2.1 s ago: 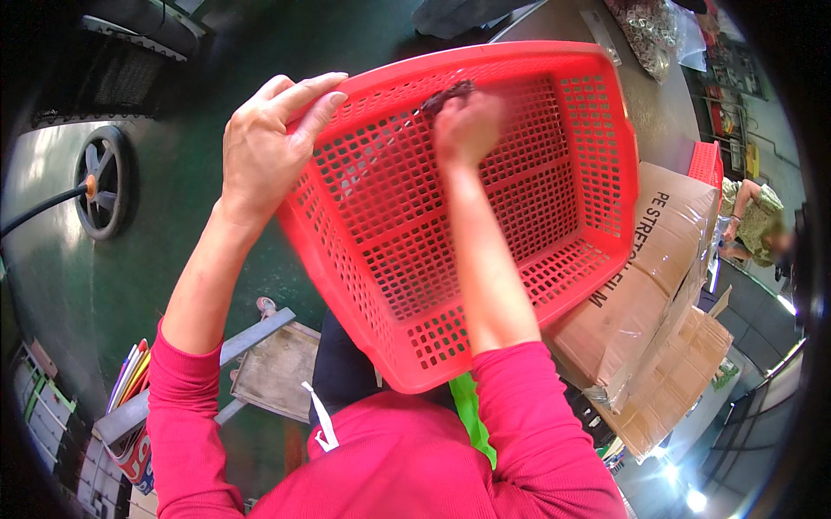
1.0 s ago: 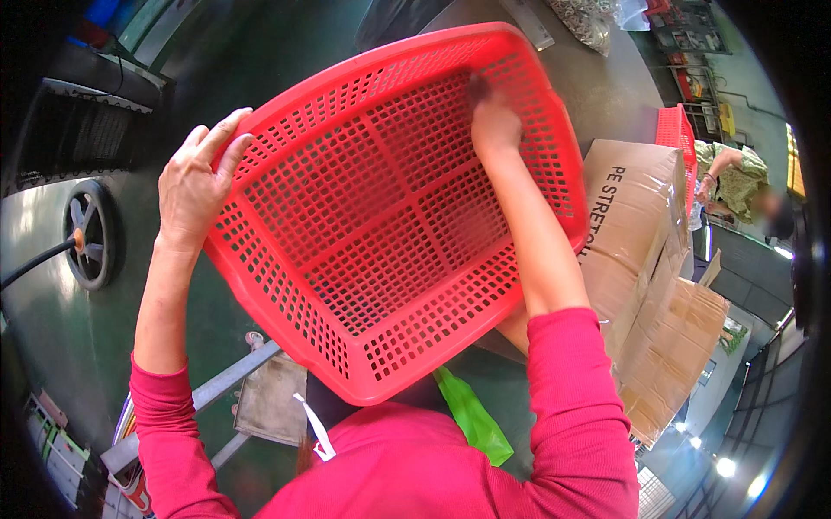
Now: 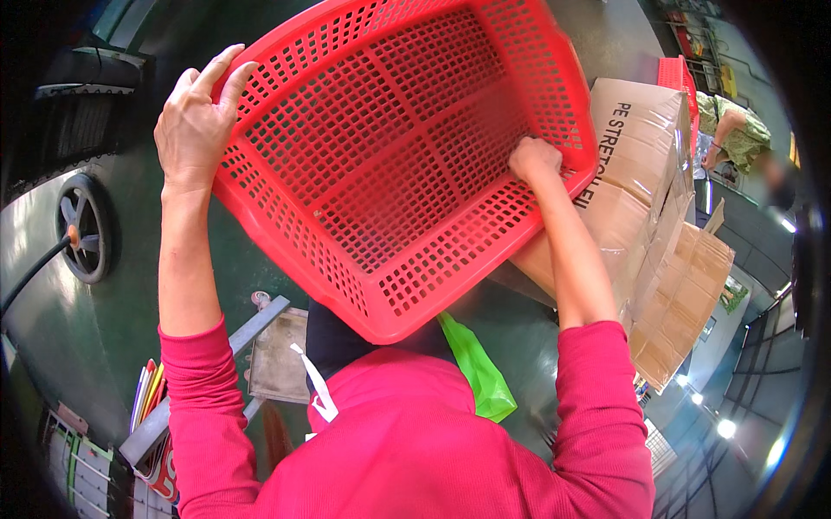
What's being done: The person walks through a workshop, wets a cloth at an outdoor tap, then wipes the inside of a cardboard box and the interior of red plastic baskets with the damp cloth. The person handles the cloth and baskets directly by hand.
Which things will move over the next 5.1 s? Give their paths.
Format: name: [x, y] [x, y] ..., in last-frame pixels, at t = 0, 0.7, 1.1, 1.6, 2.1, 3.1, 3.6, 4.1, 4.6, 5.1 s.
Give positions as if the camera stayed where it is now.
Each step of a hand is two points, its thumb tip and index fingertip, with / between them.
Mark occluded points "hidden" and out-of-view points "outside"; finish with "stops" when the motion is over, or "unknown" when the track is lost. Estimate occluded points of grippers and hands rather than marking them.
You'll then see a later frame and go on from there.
red plastic basket: [409, 143] [397, 145] [408, 181] [405, 196] [407, 206] [395, 219] [393, 219] [388, 206] [381, 188] [383, 188]
gray-brown cloth: [522, 145] [488, 173] [473, 145] [455, 76] [460, 168] [474, 258] [444, 278] [431, 303] [464, 29] [524, 171]
left hand: [251, 71]/[235, 49] [210, 130]/[207, 101] [295, 120]/[281, 57] [338, 40]/[351, 14] [356, 50]/[359, 26] [303, 45]/[309, 17] [298, 45]/[306, 14] [280, 51]/[285, 22] [263, 63]/[269, 33] [274, 61]/[285, 30]
right hand: [516, 156]/[521, 154] [509, 155]/[505, 145] [469, 129]/[468, 132] [463, 78]/[467, 71] [473, 133]/[478, 125] [476, 262]/[483, 254] [437, 287]/[446, 290] [453, 294]/[456, 283] outside [532, 119]/[535, 107]

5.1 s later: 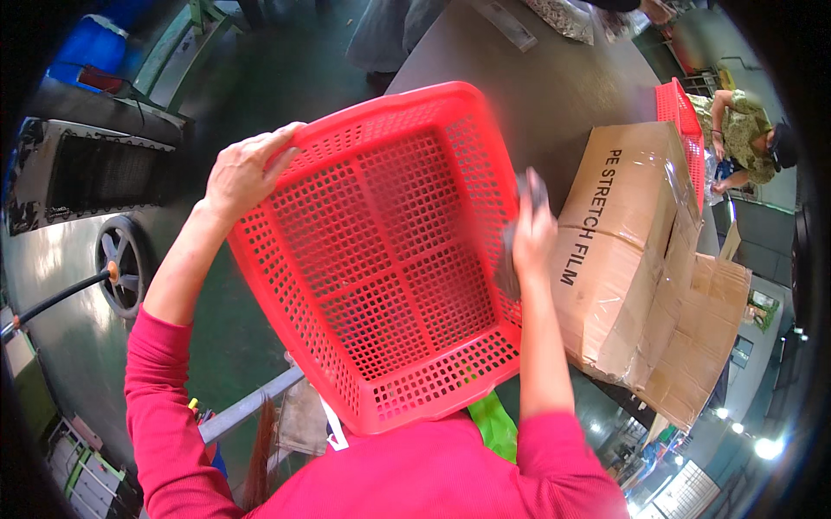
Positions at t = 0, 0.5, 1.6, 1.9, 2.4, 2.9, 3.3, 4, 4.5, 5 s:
red plastic basket: [387, 259] [416, 245] [430, 237] [428, 239] [449, 224] [462, 220] [462, 220] [459, 243] [456, 243] [445, 229]
gray-brown cloth: [519, 234] [460, 104] [500, 83] [418, 40] [370, 130] [401, 222] [353, 193] [316, 339] [491, 341] [445, 337]
left hand: [293, 151]/[299, 124] [296, 179]/[251, 139] [387, 141]/[364, 91] [304, 293]/[270, 247] [329, 317]/[331, 279] [279, 269]/[272, 239] [376, 124]/[349, 88] [377, 115]/[365, 69] [375, 112]/[369, 70] [358, 91]/[362, 54]
right hand: [521, 184]/[526, 170] [436, 73]/[441, 66] [509, 27]/[495, 37] [388, 32]/[402, 31] [376, 102]/[369, 93] [442, 190]/[427, 178] [337, 194]/[340, 165] [355, 355]/[352, 341] [492, 355]/[491, 338] [435, 366]/[453, 342]

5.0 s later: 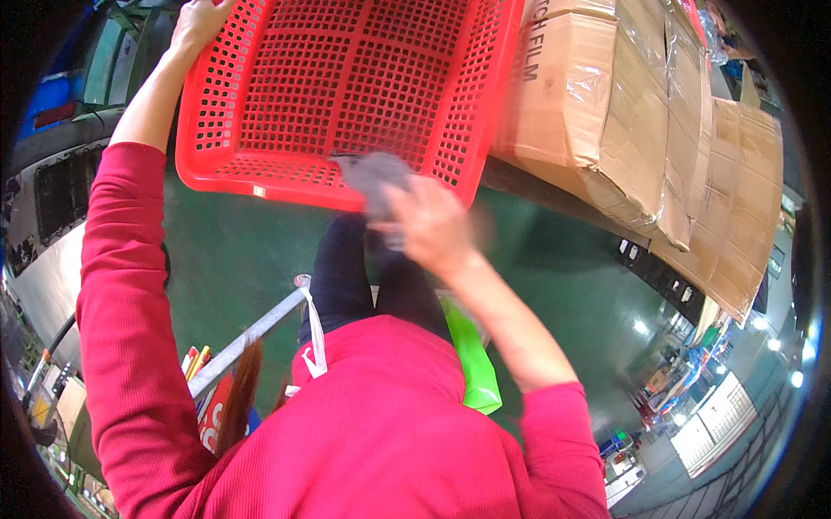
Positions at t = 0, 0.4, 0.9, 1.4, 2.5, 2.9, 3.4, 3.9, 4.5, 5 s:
red plastic basket: [353, 65] [372, 78] [379, 104] [367, 110] [357, 100] [355, 98] [352, 82] [360, 73] stops
gray-brown cloth: [377, 179] [413, 179] [403, 217] [461, 84] [400, 8] [416, 32] outside [292, 142] [293, 169] [374, 23]
left hand: outside [248, 53]/[251, 32] [258, 67]/[270, 39] [233, 98]/[256, 55] [239, 108]/[256, 66] [246, 101]/[246, 59] [224, 67]/[233, 49] [232, 61]/[235, 43] [256, 75]/[237, 47] [251, 83]/[232, 43]
right hand: [375, 220]/[389, 183] [422, 198]/[414, 187] [416, 225]/[406, 213] [497, 65]/[501, 67] [446, 17]/[438, 10] [416, 73]/[411, 47] outside [273, 183]/[276, 148] [303, 191]/[286, 181] [378, 51]/[373, 38]

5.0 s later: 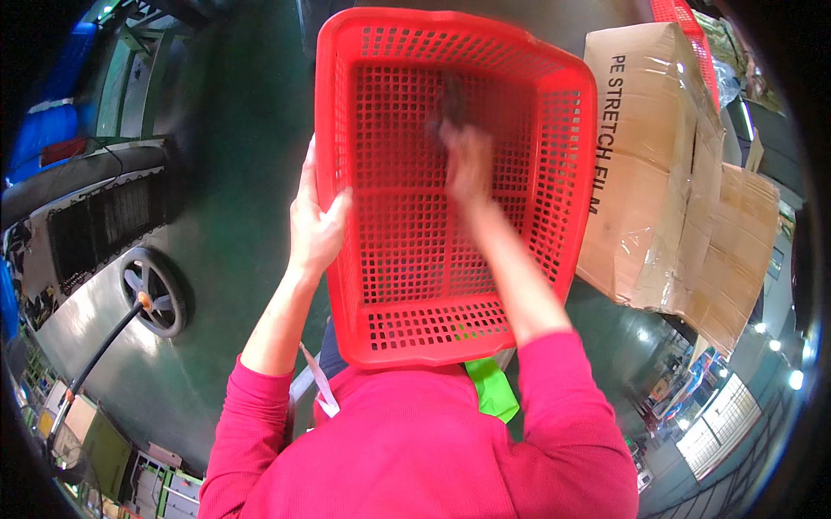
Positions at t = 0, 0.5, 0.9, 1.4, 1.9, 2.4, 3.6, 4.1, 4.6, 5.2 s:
red plastic basket: [448, 188] [442, 192] [439, 191] [384, 108] outside [572, 46] [608, 82] [658, 91] [671, 62] [683, 27]
red plastic basket: [688, 32] [688, 32] [688, 32] [688, 32] [688, 32] [691, 57] hidden hidden [790, 282] [481, 364]
gray-brown cloth: [448, 114] [416, 88] [519, 131] [497, 372] [745, 300] [688, 120] hidden hidden hidden hidden
left hand: [344, 190]/[314, 135] [338, 193]/[305, 134] [337, 190]/[304, 131] [206, 153]/[201, 107] [99, 71]/[121, 24] [629, 177]/[518, 81] [686, 132]/[650, 87] [733, 96]/[714, 68] [386, 24]/[377, 9] [260, 289]/[280, 227]
right hand: [452, 147]/[446, 130] [418, 108]/[419, 101] [505, 155]/[508, 136] [524, 354]/[515, 323] [757, 294]/[765, 290] [702, 110]/[701, 105] unknown

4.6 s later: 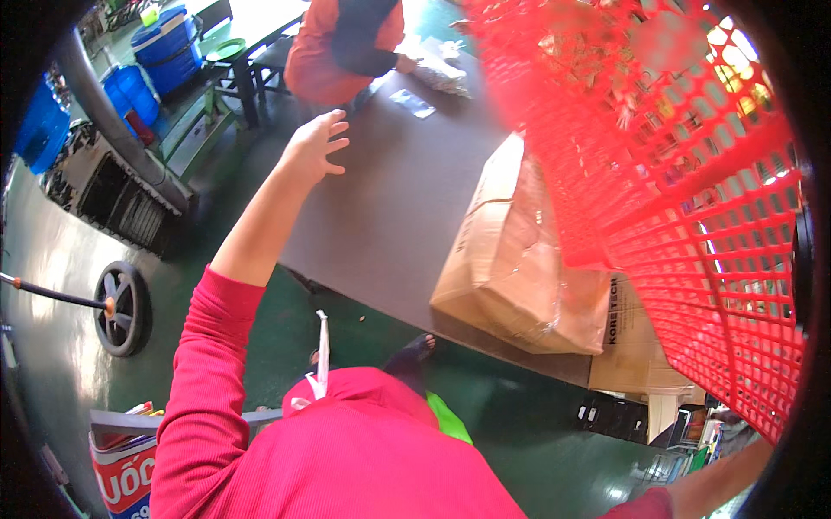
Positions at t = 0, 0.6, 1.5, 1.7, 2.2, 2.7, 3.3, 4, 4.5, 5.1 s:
red plastic basket: [569, 172] [575, 137] stops
red plastic basket: [649, 195] [336, 214] [361, 228] [328, 236] [328, 236] [368, 222] [374, 205] [376, 214] [364, 228] [357, 237]
gray-brown cloth: hidden hidden [325, 307] [329, 281] [370, 169] [369, 203] [358, 125] [365, 126] [452, 183] [426, 298]
left hand: [338, 109]/[342, 114] [249, 206]/[267, 208] [297, 224]/[286, 185] [307, 289]/[327, 252] [292, 161]/[296, 150] [313, 190]/[300, 173] [309, 198]/[310, 163] [302, 201]/[308, 169] [289, 204]/[294, 176] [285, 210]/[294, 180]
right hand: [781, 279]/[786, 254] [371, 265]/[381, 260] [347, 260]/[336, 274] [334, 265]/[335, 266] [488, 113]/[495, 122] [370, 213]/[398, 193] [331, 127]/[334, 115] [350, 131]/[354, 116] [458, 188]/[466, 175] [434, 296]/[459, 283]

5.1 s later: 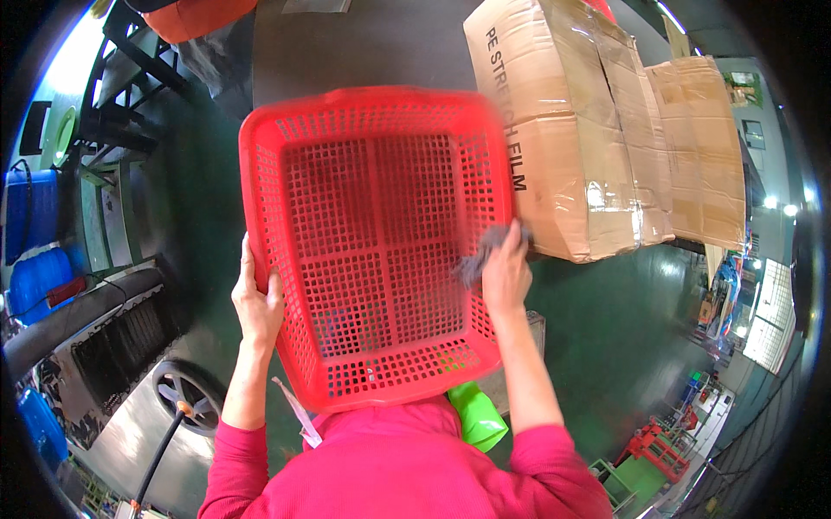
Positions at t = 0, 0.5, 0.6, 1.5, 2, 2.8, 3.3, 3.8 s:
gray-brown cloth: [488, 253] [486, 243] [499, 281] [404, 175] [416, 176] [364, 177] [384, 236] [423, 183]
left hand: [269, 272]/[246, 233] [268, 259]/[241, 225] [274, 258]/[253, 222] [280, 269]/[254, 229] stops
right hand: [495, 245]/[518, 218] [497, 266]/[515, 232] [507, 293]/[520, 262] [404, 159]/[420, 145] [442, 140]/[474, 129] [318, 160]/[340, 144] [423, 249]/[428, 239] [442, 140]/[469, 133]

